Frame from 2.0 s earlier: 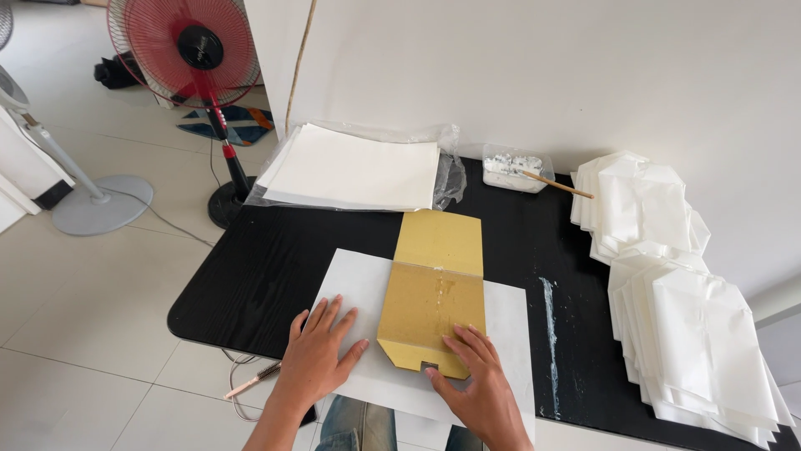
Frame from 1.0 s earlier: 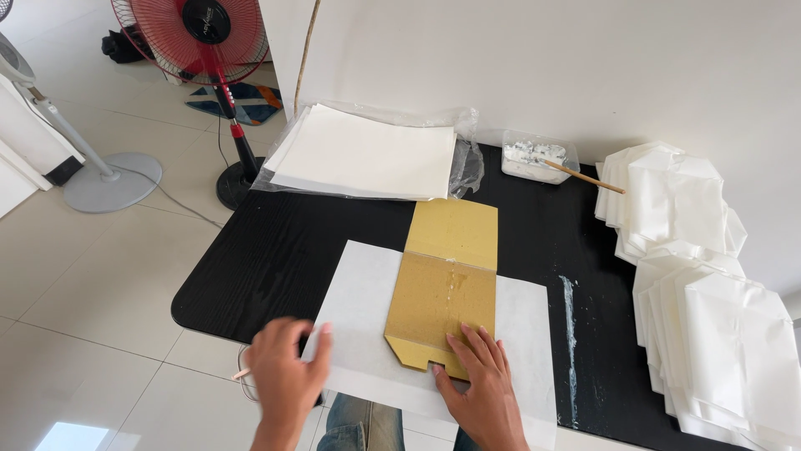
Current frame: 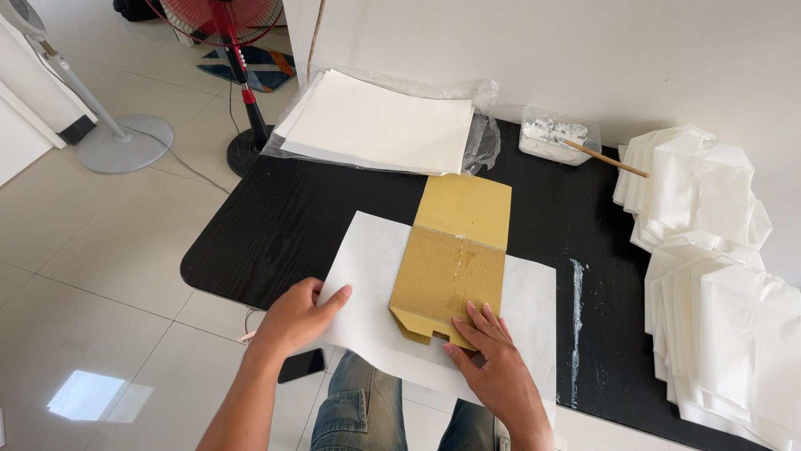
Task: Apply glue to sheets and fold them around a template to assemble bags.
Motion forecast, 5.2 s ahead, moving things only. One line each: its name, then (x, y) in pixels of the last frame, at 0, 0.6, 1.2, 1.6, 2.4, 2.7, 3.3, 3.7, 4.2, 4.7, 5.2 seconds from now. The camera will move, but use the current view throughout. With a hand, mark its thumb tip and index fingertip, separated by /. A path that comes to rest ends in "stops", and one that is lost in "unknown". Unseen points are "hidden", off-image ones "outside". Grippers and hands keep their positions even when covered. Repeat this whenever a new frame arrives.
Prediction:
white paper sheet: (437, 316) (435, 316) (430, 313) (431, 311) (430, 308) (430, 309) (444, 326) (444, 319) (443, 316) (442, 331) (437, 316)
yellow cardboard template: (454, 261) (456, 261) (456, 263) (446, 255) (443, 254) (441, 255) (454, 263) (475, 256) (472, 247) (466, 233) (466, 233)
left hand: (347, 289)/(330, 310) (370, 224)/(348, 229) (361, 231)/(340, 246) (363, 234)/(341, 244) (360, 231)/(341, 244) (362, 231)/(343, 245) (426, 233)/(410, 248) (443, 251)/(435, 259) (441, 291)/(434, 247) (451, 324)/(443, 257) (434, 346)/(437, 277)
right hand: (448, 348)/(454, 318) (446, 351)/(455, 323) (451, 345)/(441, 329) (451, 338)/(439, 324) (451, 335)/(445, 320) (448, 337)/(441, 324) (442, 348)/(438, 336) (447, 349)/(435, 339) (458, 347)/(446, 327) (447, 265)/(457, 279) (443, 263)/(457, 271)

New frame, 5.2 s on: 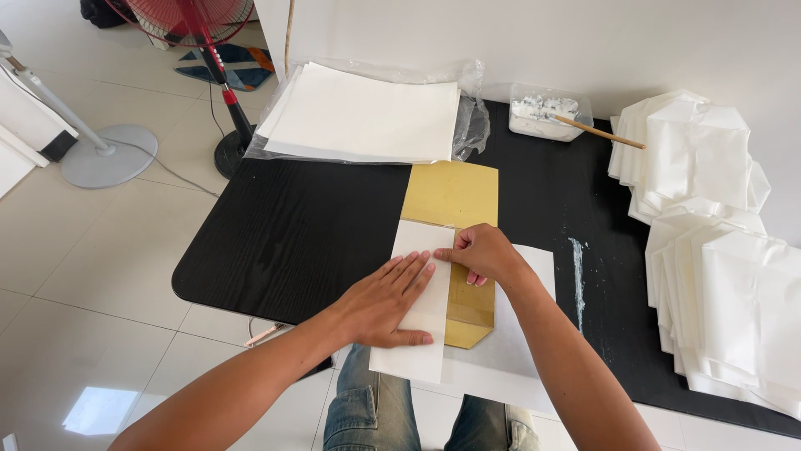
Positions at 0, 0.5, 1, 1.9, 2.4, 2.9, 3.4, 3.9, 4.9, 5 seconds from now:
white paper sheet: (437, 311) (443, 302) (445, 297) stops
yellow cardboard template: (452, 225) (452, 225) (452, 225) (468, 231) (466, 234) (468, 237) (468, 232) (468, 230) (468, 238) (468, 240)
left hand: (435, 342)/(433, 270) (392, 435)/(423, 342) (407, 315)/(415, 285) (450, 255)/(429, 221) (446, 289)/(428, 232) (447, 315)/(440, 239) (442, 299)/(436, 236) (449, 293)/(444, 233) (446, 326)/(444, 232) (445, 326)/(444, 232)
right hand: (439, 255)/(454, 263) (438, 245)/(473, 248) (448, 242)/(463, 248) (490, 245)/(504, 223) (478, 260)/(500, 223) (475, 264)/(486, 217) (470, 272)/(494, 219) (473, 266)/(492, 222) (489, 263)/(524, 231) (488, 267)/(525, 229)

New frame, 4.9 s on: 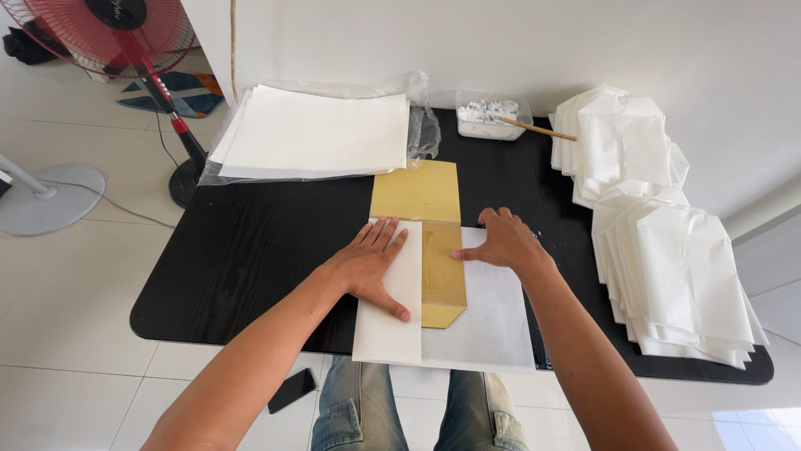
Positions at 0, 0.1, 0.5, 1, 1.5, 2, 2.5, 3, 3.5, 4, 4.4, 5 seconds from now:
yellow cardboard template: (425, 236) (425, 238) (416, 205) stops
left hand: (416, 324)/(406, 234) (415, 323)/(406, 234) (416, 325)/(405, 235) (414, 325)/(405, 235) (416, 324)/(405, 236) (422, 269)/(411, 235) (430, 277)/(412, 230) (430, 282)/(424, 238) (428, 283)/(432, 243) (434, 294)/(423, 240) (423, 305)/(410, 237) (435, 309)/(421, 240)
right hand: (452, 259)/(481, 225) (451, 263)/(482, 223) (451, 263)/(480, 234) (481, 230)/(493, 230) (500, 253)/(513, 262) (451, 235)/(451, 250) (442, 234)/(440, 259) (452, 281)/(448, 261) (439, 301)/(444, 257) (439, 302)/(444, 257) (439, 301)/(443, 257) (459, 252)/(453, 231)

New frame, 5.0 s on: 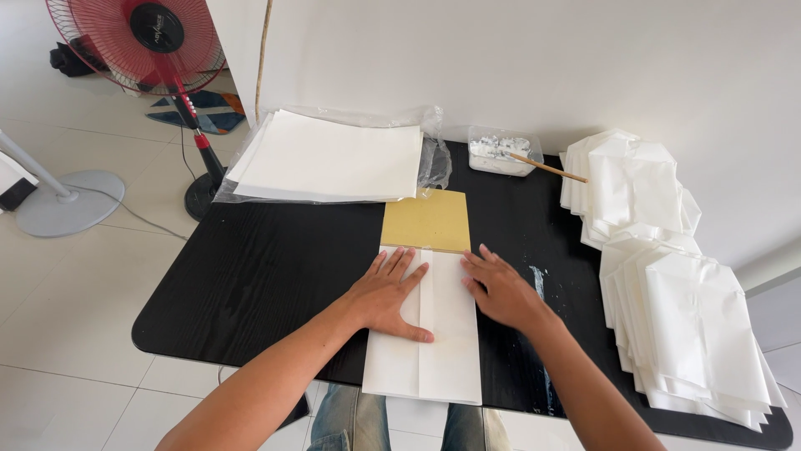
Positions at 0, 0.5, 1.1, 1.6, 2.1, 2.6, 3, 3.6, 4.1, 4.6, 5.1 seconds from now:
white paper sheet: (424, 323) (424, 324) (422, 327) (406, 336) (411, 333) (428, 316) (485, 306) (480, 308) (480, 344) (487, 351) (497, 347)
yellow cardboard template: (425, 224) (425, 224) (425, 224) (425, 224) (425, 224) (471, 211) (449, 203) (422, 208) (415, 236) (427, 237) (441, 235)
wooden glue brush: (547, 168) (547, 168) (547, 168) (547, 168) (547, 168) (547, 168) (547, 172) (581, 168) (600, 338) (615, 367) (599, 364)
left hand: (438, 341)/(428, 270) (437, 345)/(425, 269) (429, 349)/(425, 266) (411, 359)/(412, 273) (417, 307)/(408, 261) (480, 278)/(470, 248) (497, 277)/(488, 260) (488, 278)/(495, 264) (482, 272)/(493, 270) (487, 275)/(498, 277) (499, 270)/(510, 271)
right hand: (465, 283)/(460, 262) (470, 340)/(466, 306) (478, 419)/(467, 381) (422, 415)/(430, 387) (495, 395)/(503, 354) (579, 305)/(580, 293) (555, 163)/(568, 167) (594, 156)/(589, 161) (606, 346)/(605, 333) (627, 373)/(628, 362) (609, 374)/(611, 360)

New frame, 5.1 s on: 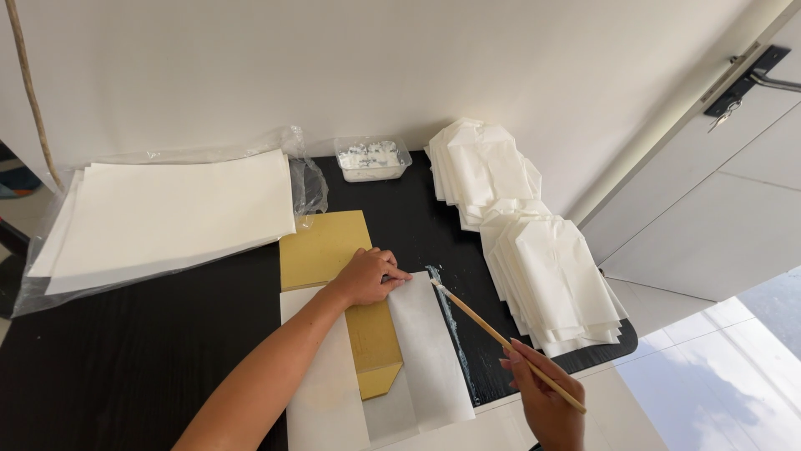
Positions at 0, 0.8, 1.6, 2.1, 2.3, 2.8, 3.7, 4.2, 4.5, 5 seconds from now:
wooden glue brush: (506, 343) (494, 333) (501, 332) (498, 340) (506, 350) (533, 362) (519, 362) (557, 407) (534, 384) (556, 429)
right hand: (516, 356)/(514, 341) (496, 345)/(496, 327) (501, 343)/(497, 326) (501, 351)/(491, 335) (509, 360)/(497, 347) (532, 371)/(530, 354) (520, 362)/(515, 355) (555, 403)/(549, 401) (531, 394)/(526, 370) (556, 445)/(541, 425)

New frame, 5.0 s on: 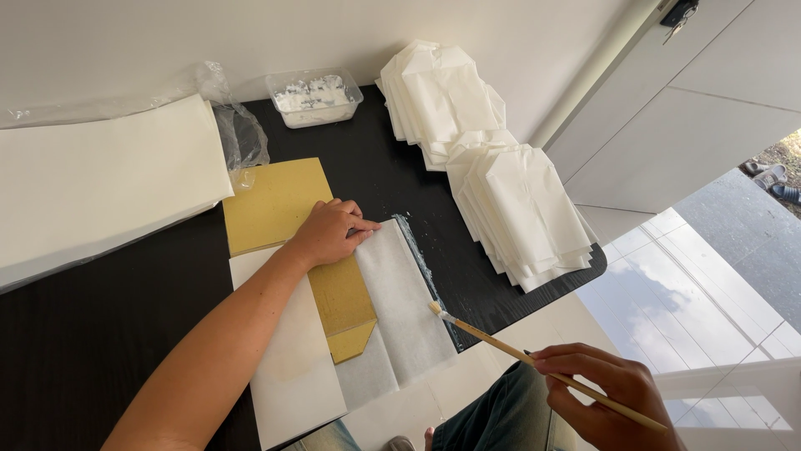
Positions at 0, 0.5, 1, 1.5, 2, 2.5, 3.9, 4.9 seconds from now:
white paper sheet: (396, 311) (395, 310) (393, 308) (393, 305) (403, 308) (397, 292) (395, 305) (396, 306)
wooden glue brush: (543, 365) (549, 352) (557, 365) (589, 405) (469, 160) (352, 86) (560, 346) (537, 361)
left hand: (368, 232)/(381, 228) (362, 229)/(369, 208) (359, 228)/(375, 224) stops
right hand: (549, 384)/(533, 368) (552, 364)/(545, 349) (566, 369)/(559, 367) (597, 404)/(593, 405) (474, 167)/(487, 158) (354, 90)/(352, 88) (574, 344)/(569, 343) (542, 376)/(538, 365)

